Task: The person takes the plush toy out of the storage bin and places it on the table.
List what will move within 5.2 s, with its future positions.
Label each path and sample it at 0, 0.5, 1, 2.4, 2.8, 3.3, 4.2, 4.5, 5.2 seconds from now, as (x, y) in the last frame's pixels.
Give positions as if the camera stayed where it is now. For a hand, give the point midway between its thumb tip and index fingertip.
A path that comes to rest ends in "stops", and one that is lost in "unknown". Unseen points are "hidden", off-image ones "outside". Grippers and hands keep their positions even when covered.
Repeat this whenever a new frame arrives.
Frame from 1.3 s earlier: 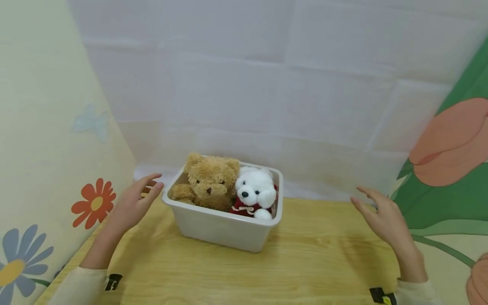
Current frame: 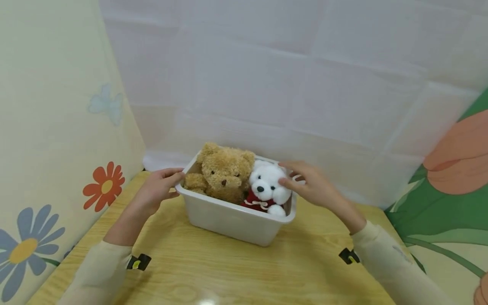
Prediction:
white plush dog in red top: (266, 191) (266, 191) (265, 191) (263, 192) (264, 192) (268, 189) (278, 170) (290, 161) (342, 167)
right hand: (271, 173) (266, 173) (264, 173) (263, 172) (265, 170) (270, 160) (290, 135) (306, 128) (353, 137)

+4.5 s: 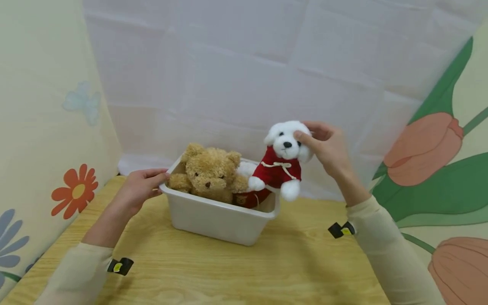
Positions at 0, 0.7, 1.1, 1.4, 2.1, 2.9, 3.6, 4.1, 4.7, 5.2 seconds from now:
white plush dog in red top: (281, 159) (333, 162) (348, 171) (351, 184) (360, 197) (352, 199) stops
right hand: (289, 130) (330, 139) (345, 155) (350, 170) (361, 193) (361, 186) (326, 169) (264, 158) (237, 165) (236, 170)

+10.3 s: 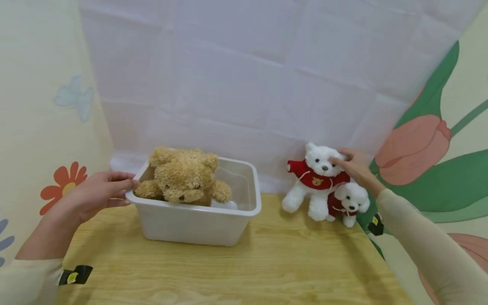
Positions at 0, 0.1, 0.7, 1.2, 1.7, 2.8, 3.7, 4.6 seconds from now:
white teddy bear in red sweater: hidden (315, 185) (315, 198) (313, 198) (311, 200) (309, 197) stops

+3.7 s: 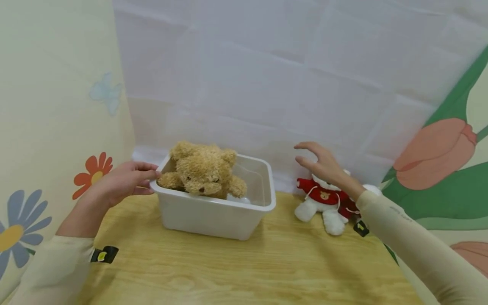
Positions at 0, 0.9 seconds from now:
right hand: (287, 152) (232, 143)

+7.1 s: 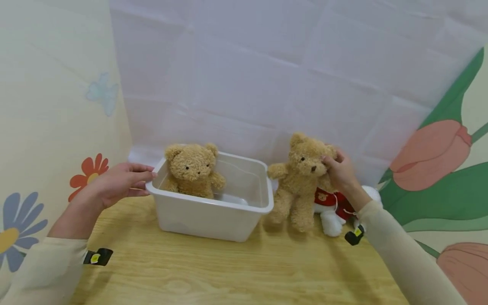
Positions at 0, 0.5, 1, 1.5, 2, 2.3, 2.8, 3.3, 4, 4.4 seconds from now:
large tan teddy bear with brown nose: (303, 180) (296, 183) (289, 186) stops
right hand: (315, 150) (306, 156) (294, 160) (292, 165) (293, 165) (293, 161) (301, 151) (295, 140) (259, 142) (235, 142)

